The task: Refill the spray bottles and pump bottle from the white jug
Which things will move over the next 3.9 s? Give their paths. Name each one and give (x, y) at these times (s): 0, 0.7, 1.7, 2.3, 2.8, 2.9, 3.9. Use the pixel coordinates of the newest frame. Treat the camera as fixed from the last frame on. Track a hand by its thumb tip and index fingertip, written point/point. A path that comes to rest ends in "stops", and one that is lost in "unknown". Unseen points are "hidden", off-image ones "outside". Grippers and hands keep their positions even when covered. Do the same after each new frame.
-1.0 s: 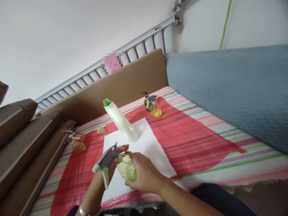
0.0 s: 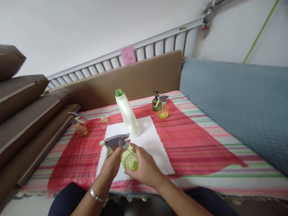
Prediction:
yellow ribbed spray bottle: (129, 158) (131, 156) (132, 157) (132, 158) (144, 123) (156, 116) (169, 117)
left hand: (120, 144)/(124, 137) (124, 145)/(127, 139) (129, 150)/(129, 141) (118, 146)/(120, 138) (139, 110)/(134, 112) (153, 101)/(147, 103) (169, 103)/(167, 104)
right hand: (129, 172)/(130, 144) (129, 169)/(132, 142) (130, 170)/(131, 143) (133, 175)/(131, 144) (151, 140)/(157, 130) (147, 147)/(150, 136) (144, 154)/(144, 142)

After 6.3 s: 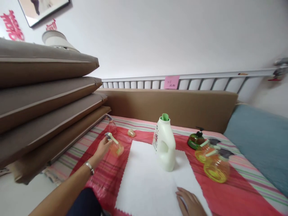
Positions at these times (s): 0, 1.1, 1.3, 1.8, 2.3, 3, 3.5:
yellow spray bottle body: (117, 149) (175, 204) (179, 199) (176, 200) (175, 202) (172, 202) (171, 204)
grey and pale green trigger spray head: (109, 136) (173, 172) (174, 167) (178, 173) (178, 172) (174, 171) (172, 173)
left hand: (114, 140)/(113, 137) (180, 185)/(181, 177) (183, 182)/(178, 169) (182, 185)/(178, 174) (179, 185)/(176, 176) (178, 185)/(175, 177) (175, 184)/(168, 175)
right hand: (178, 197)/(176, 193) outside/(175, 180) (172, 212)/(180, 178) (170, 215)/(179, 181) outside/(176, 181) outside/(172, 181) outside/(171, 181)

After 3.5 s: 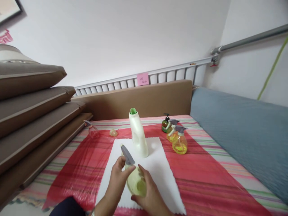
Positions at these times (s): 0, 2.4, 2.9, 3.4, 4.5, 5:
yellow spray bottle body: (137, 182) hidden hidden (118, 162) stops
grey and pale green trigger spray head: (128, 156) (99, 164) (101, 163) (102, 150) (95, 146) (97, 145)
white jug with green spout: (139, 133) (139, 133) (139, 133) (139, 133) (137, 136) (144, 143)
left hand: (133, 164)/(130, 159) (102, 162)/(112, 162) (103, 163)/(112, 164) (105, 147)/(111, 149) (99, 145)/(99, 147) (100, 146)/(101, 147)

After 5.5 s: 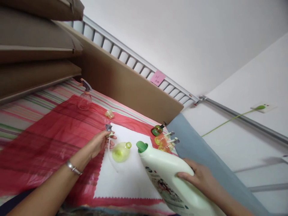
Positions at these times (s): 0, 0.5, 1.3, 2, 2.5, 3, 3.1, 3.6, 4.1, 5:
grey and pale green trigger spray head: (109, 130) (117, 134) (122, 133) stops
white jug with green spout: (176, 182) (172, 173) (170, 166) (169, 161) (169, 160) stops
left hand: (112, 132)/(115, 133) (119, 138)/(124, 138) (122, 137)/(127, 138) stops
right hand: (177, 170)/(175, 164) (169, 163)/(169, 158) (169, 159)/(170, 153) (169, 156)/(168, 148) (170, 154)/(171, 144) (169, 155)/(169, 145) stops

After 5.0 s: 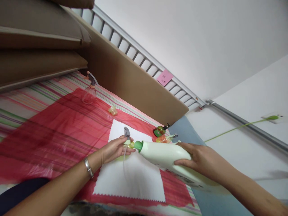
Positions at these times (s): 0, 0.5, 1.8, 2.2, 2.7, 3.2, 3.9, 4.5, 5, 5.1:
grey and pale green trigger spray head: (127, 133) (127, 133) (127, 133) (127, 133) (127, 134) (127, 133) (109, 113) (114, 117) (125, 128) (124, 128)
white jug with green spout: (175, 162) (175, 162) (175, 161) (175, 161) (175, 162) (175, 172) (162, 135) (147, 131) (149, 127) (149, 127)
left hand: (127, 137)/(132, 139) (128, 137)/(132, 139) (128, 137)/(132, 140) (128, 138)/(132, 140) (128, 138)/(132, 140) (127, 137)/(133, 139) (108, 115)/(116, 114) (114, 120)/(120, 120) (128, 137)/(131, 134) (126, 137)/(129, 133)
right hand: (176, 160)/(174, 148) (176, 159)/(174, 148) (175, 159)/(174, 148) (175, 158)/(173, 147) (174, 158)/(173, 148) (175, 163)/(174, 155) (172, 139)/(172, 139) (154, 142)/(157, 139) (130, 139)/(133, 126) (121, 136)/(123, 126)

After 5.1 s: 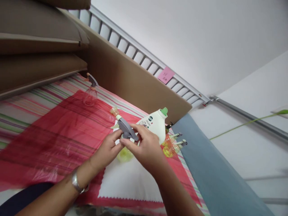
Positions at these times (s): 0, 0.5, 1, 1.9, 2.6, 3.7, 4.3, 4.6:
yellow spray bottle body: (125, 154) (125, 154) (130, 148) stops
grey and pale green trigger spray head: (127, 130) (189, 117) (176, 128) (141, 139) stops
left hand: (129, 139)/(132, 135) (124, 133)/(129, 129) (132, 156)/(134, 138) (132, 156)/(133, 140) (130, 155)/(133, 142) (129, 156)/(133, 143) (136, 147)/(135, 142) (138, 149)/(137, 143)
right hand: (124, 139)/(126, 128) (187, 121)/(186, 124) (175, 131)/(174, 132) (140, 141)/(141, 140) (140, 142)/(140, 141) (139, 143)/(140, 143) (139, 142)/(141, 145) (138, 143)/(140, 146)

